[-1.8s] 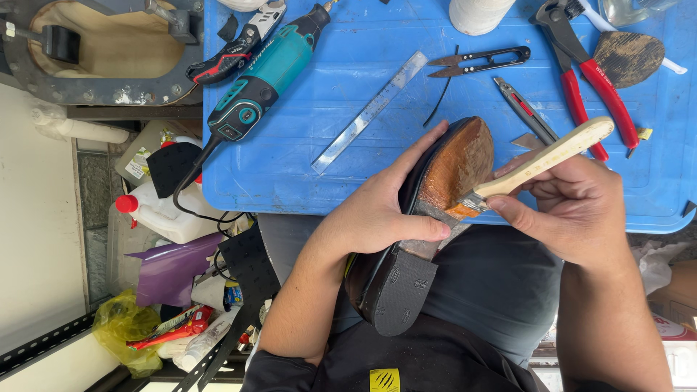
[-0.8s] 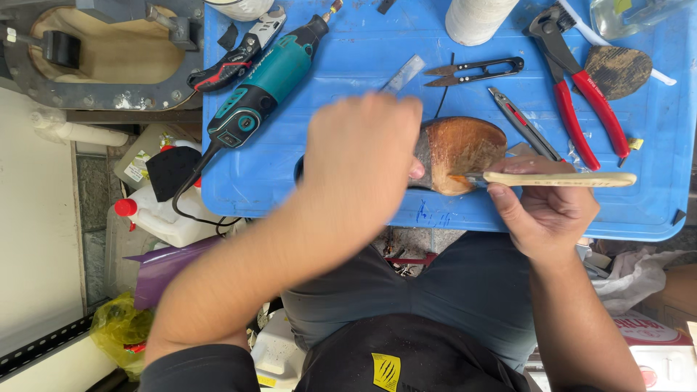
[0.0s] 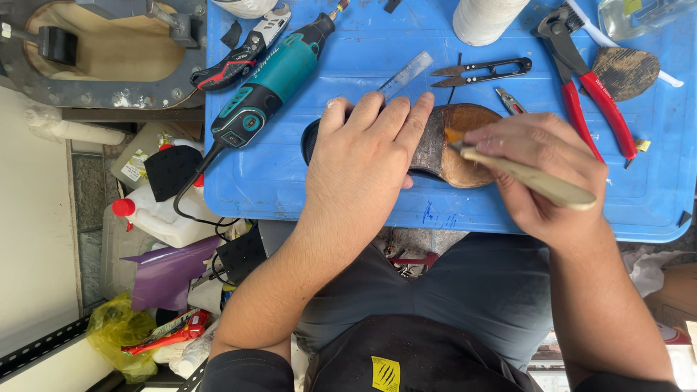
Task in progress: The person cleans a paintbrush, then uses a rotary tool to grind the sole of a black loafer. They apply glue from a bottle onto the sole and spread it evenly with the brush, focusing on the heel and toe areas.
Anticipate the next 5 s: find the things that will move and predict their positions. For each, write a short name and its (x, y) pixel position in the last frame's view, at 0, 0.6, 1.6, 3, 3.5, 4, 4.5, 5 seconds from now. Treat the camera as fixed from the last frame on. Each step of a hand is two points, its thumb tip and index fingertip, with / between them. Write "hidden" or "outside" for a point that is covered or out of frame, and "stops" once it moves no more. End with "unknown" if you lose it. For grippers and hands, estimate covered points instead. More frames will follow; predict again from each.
white squeeze glue bottle: (488, 17) (488, 17) (488, 17) (488, 17) (488, 17) (488, 17) (488, 17) (583, 24)
left hand: (410, 179)/(424, 92) (411, 181)/(422, 93) (410, 182)/(425, 95) (412, 185)/(426, 97) (385, 176)/(419, 94) (354, 158)/(349, 85) (343, 83)/(318, 34) (337, 93)/(318, 61)
right hand: (482, 157)/(485, 147) (493, 156)/(493, 148) (512, 168)/(524, 159) (521, 164)/(537, 153) (560, 160)/(598, 142) (628, 128)/(632, 121) outside/(449, 9) (628, 46)/(562, 43)

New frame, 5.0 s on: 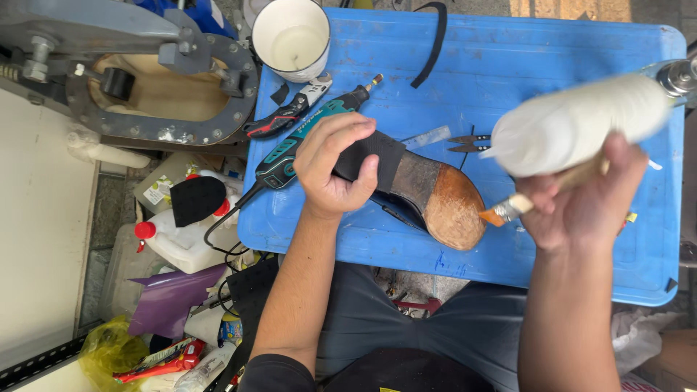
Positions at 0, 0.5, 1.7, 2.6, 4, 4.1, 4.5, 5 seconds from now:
white squeeze glue bottle: (583, 123) (596, 186) (577, 183) (588, 196) (514, 77) stops
right hand: (618, 138)/(564, 128) (572, 202)/(565, 187) (558, 196)/(563, 178) (578, 208)/(563, 182) (594, 171)/(559, 176) (539, 193)/(536, 180) (486, 205)/(509, 198) (469, 210)/(477, 207)

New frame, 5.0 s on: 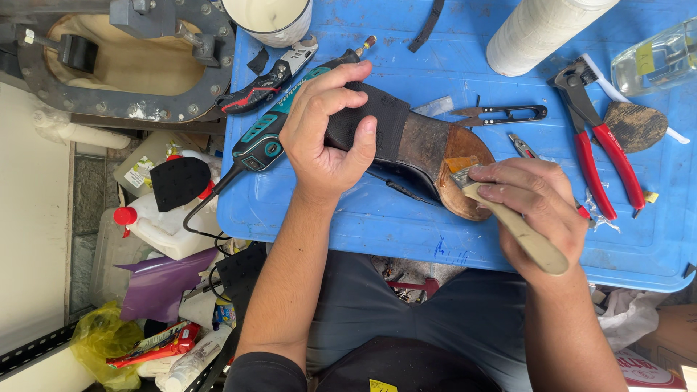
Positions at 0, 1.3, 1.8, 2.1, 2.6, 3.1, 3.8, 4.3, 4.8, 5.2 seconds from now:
right hand: (476, 192)/(486, 189) (466, 218)/(473, 199) (476, 218)/(480, 199) (467, 224)/(470, 203) (465, 230)/(469, 209) (470, 230)/(469, 216) (469, 231)/(471, 211) (469, 225)/(472, 211) (472, 203)/(479, 191) (464, 220)/(471, 205)

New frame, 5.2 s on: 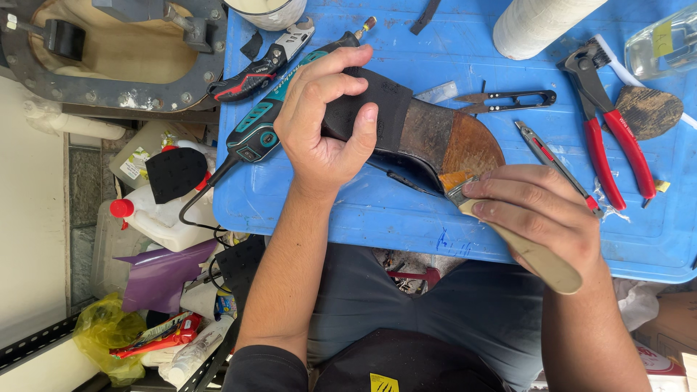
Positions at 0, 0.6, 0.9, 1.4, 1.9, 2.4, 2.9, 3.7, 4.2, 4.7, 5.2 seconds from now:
white squeeze glue bottle: (542, 21) (542, 21) (542, 21) (542, 21) (542, 21) (542, 21) (542, 21) (542, 21) outside (661, 115) (628, 116)
left hand: (377, 102)/(359, 87) (379, 102)/(359, 86) (379, 100)/(360, 85) (378, 102)/(361, 86) (375, 97)/(340, 51) (377, 101)/(345, 57) (392, 63)/(384, 23) (433, 56)/(409, 15) (439, 54)/(425, 13) (462, 63)/(434, 3) (464, 61)/(435, 6)
right hand: (470, 215)/(477, 199) (482, 208)/(487, 196) (481, 212)/(486, 197) (488, 218)/(489, 203) (503, 211)/(505, 200) (495, 191)/(499, 184) (567, 205)/(606, 183) (638, 7)/(510, 34) outside (648, 145)/(630, 121) (597, 139)/(647, 115)

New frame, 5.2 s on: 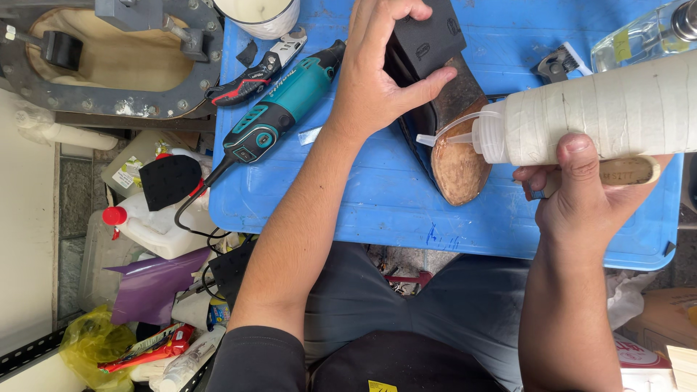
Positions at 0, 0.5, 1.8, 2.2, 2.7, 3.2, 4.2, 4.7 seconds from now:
white squeeze glue bottle: (597, 117) (604, 124) (630, 162) (596, 127) (507, 21) stops
left hand: (449, 70)/(420, 19) (451, 69)/(425, 15) (450, 72)/outside (448, 72)/outside (440, 67)/outside (449, 68)/(435, 29) stops
right hand: (575, 140)/(620, 117) (573, 144)/(622, 125) (625, 184)/(596, 173) (672, 121)/(590, 111) outside (663, 74)/(582, 89) (469, 200)/(478, 194) (465, 207)/(471, 196)

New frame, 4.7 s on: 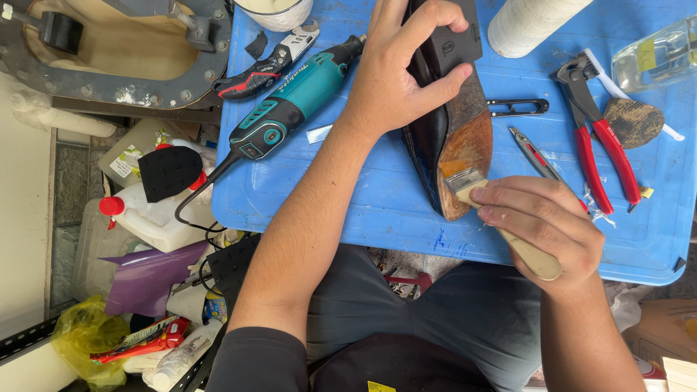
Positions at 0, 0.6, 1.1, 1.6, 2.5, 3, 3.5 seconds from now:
right hand: (477, 212)/(484, 202) (482, 226)/(488, 205) (499, 204)/(506, 202) (477, 217)/(485, 203) (499, 244)/(515, 236) (478, 221)/(486, 211) (486, 225)/(488, 206)

